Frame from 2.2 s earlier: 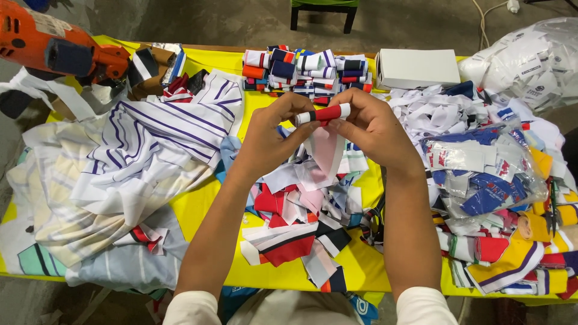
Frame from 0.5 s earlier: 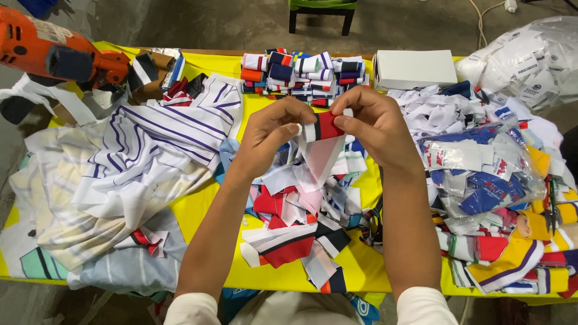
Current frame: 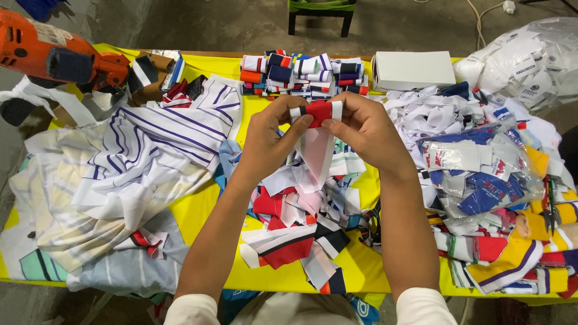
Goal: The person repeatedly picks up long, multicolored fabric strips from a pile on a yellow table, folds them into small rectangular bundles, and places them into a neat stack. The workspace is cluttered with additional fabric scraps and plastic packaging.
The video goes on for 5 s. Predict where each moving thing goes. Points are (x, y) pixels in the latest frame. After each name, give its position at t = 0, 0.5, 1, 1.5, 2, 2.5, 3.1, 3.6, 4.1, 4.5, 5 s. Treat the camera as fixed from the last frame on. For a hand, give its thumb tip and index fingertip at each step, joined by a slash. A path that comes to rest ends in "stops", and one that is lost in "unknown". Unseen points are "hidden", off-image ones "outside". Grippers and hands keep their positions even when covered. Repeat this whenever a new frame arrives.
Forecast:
red, white and black striped fabric strip: (317, 115) (310, 107) (248, 96) (259, 96) (261, 98) (319, 112) (385, 91) (329, 128) (320, 116) (317, 120) (316, 136)
left hand: (307, 120)/(310, 105) (301, 115)/(301, 100) (208, 72)/(203, 70) (189, 69)/(187, 67) (248, 87)/(246, 78) (317, 126)/(317, 103) (288, 126)/(285, 127) (300, 141)/(298, 97) (312, 122)/(318, 102) (311, 131)/(318, 108) (287, 135)/(316, 128)
right hand: (323, 127)/(318, 112) (306, 133)/(302, 110) (297, 123)/(292, 125) (328, 127)/(332, 135) (341, 106)/(348, 86) (324, 117)/(322, 109) (466, 70)/(465, 72) (344, 124)/(334, 113) (331, 125)/(325, 114) (331, 121)/(322, 111) (348, 122)/(329, 122)

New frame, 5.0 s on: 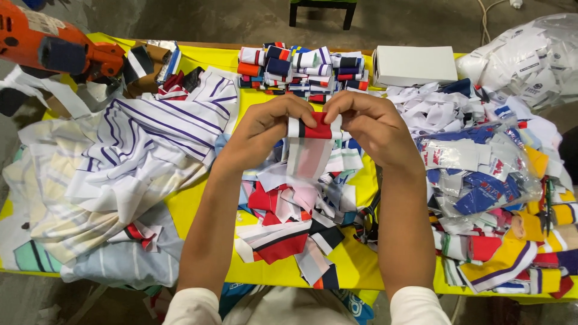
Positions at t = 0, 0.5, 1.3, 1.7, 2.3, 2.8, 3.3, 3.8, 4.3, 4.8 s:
red, white and black striped fabric strip: (313, 131) (320, 120) (320, 122) (319, 122) (299, 104) (281, 95) (309, 124) (317, 122) (316, 107) (310, 102)
left hand: (284, 130)/(313, 123) (313, 126)/(318, 106) (303, 126)/(316, 107) (316, 121)/(321, 98) (281, 91)/(279, 78) (241, 70)/(232, 62) (301, 126)/(310, 110) (308, 127)/(312, 111) (308, 115)/(314, 96) (301, 106)/(303, 87)
right hand: (346, 118)/(327, 117) (333, 118)/(332, 102) (347, 116)/(329, 105) (330, 118)/(328, 105) (307, 130)/(298, 122) (333, 136)/(348, 140) (323, 133)/(317, 104) (325, 125)/(322, 115) (320, 111)/(314, 99) (315, 105)/(309, 96)

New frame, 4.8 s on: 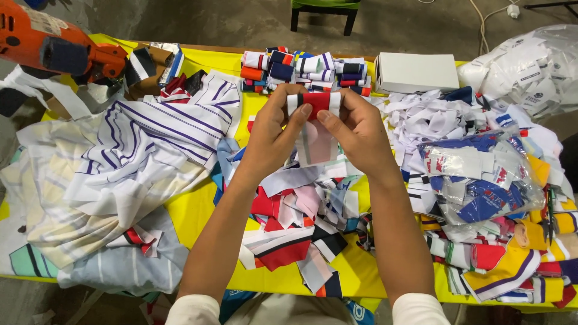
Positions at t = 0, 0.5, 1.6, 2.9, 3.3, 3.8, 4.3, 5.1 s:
red, white and black striped fabric strip: (314, 108) (325, 121) (318, 113) (321, 126) (325, 128) (327, 121) (320, 109) (323, 104)
left hand: (306, 112)/(308, 93) (306, 125)/(321, 108) (312, 118)/(311, 100) (299, 107)/(315, 100) (309, 113)/(309, 115) (304, 109)/(318, 98) (315, 111)/(316, 97) (314, 109)/(315, 90)
right hand: (320, 112)/(314, 102) (351, 120)/(330, 102) (324, 117)/(319, 106) (332, 117)/(328, 100) (330, 120)/(326, 101) (330, 113)/(331, 94) (320, 114)/(315, 106) (336, 104)/(325, 91)

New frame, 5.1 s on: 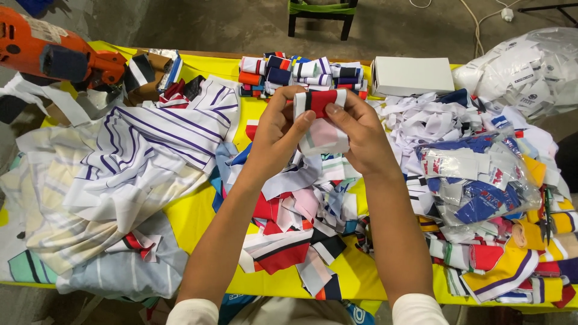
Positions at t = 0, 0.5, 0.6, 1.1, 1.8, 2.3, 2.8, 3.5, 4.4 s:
red, white and black striped fabric strip: (320, 108) (326, 126) (324, 127) (318, 111) (317, 117) (321, 118) (314, 112) (349, 92) hidden
white fabric scrap: hidden hidden hidden hidden (294, 167) (294, 167) (294, 167) (294, 167) (285, 149)
left hand: (311, 113)/(311, 95) (299, 131)/(320, 122) (299, 132)/(321, 124) (311, 116)/(311, 101) (309, 125)/(310, 102) (316, 141)/(317, 97) (307, 117)/(309, 100) (292, 131)/(292, 130) (297, 127)/(297, 124)
right hand: (333, 108)/(322, 95) (356, 112)/(332, 108) (339, 125)/(329, 113) (320, 123)/(317, 107) (335, 124)/(325, 103) (329, 120)/(326, 103) (326, 116)/(322, 106) (365, 99)/(366, 96) (291, 59)/(296, 47)

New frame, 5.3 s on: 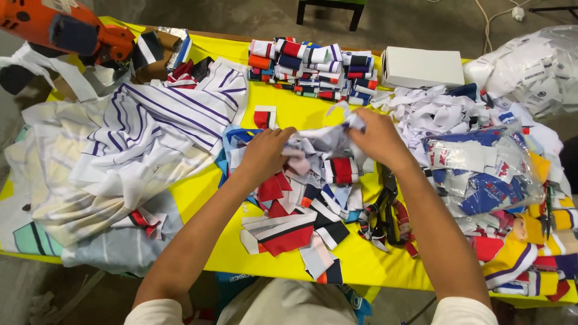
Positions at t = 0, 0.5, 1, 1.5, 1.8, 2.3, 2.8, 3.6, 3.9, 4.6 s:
red fabric strip with pale pink back: (298, 161) (319, 122) (349, 108) (364, 114) (351, 139) (341, 151) (344, 139) (329, 138) (320, 134) (321, 128)
white fabric scrap: (325, 137) (300, 192) stops
left hand: (285, 158)/(296, 131) (303, 113)/(309, 118) (247, 143)/(251, 122) (209, 134)/(217, 118) (200, 121)/(207, 123) (314, 147)/(300, 102) (344, 159)/(347, 130) (314, 120)/(326, 112) (312, 119)/(328, 108) (319, 119)/(323, 108)
right hand: (348, 138)/(346, 126) (342, 132)/(332, 128) (454, 90)/(444, 78) (547, 107)/(569, 84) (531, 96)/(550, 82) (371, 138)/(354, 127) (356, 131)/(369, 100) (363, 117)/(354, 101) (338, 122)/(341, 97) (340, 115)/(335, 106)

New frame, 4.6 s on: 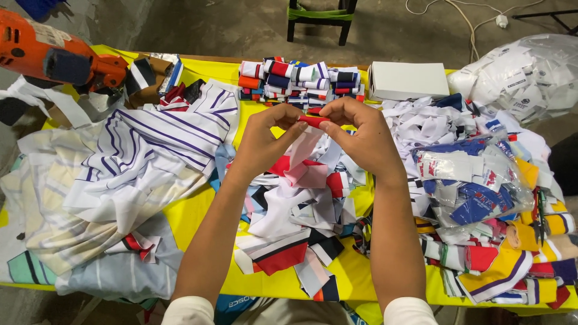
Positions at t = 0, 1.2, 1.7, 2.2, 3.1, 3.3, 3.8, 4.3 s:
right hand: (324, 124)/(320, 115) (315, 131)/(308, 120) (313, 129)/(308, 122) (312, 133)/(310, 123) (322, 132)/(318, 126) (322, 131)/(317, 126) (320, 132)/(314, 125) (315, 127)/(312, 122)

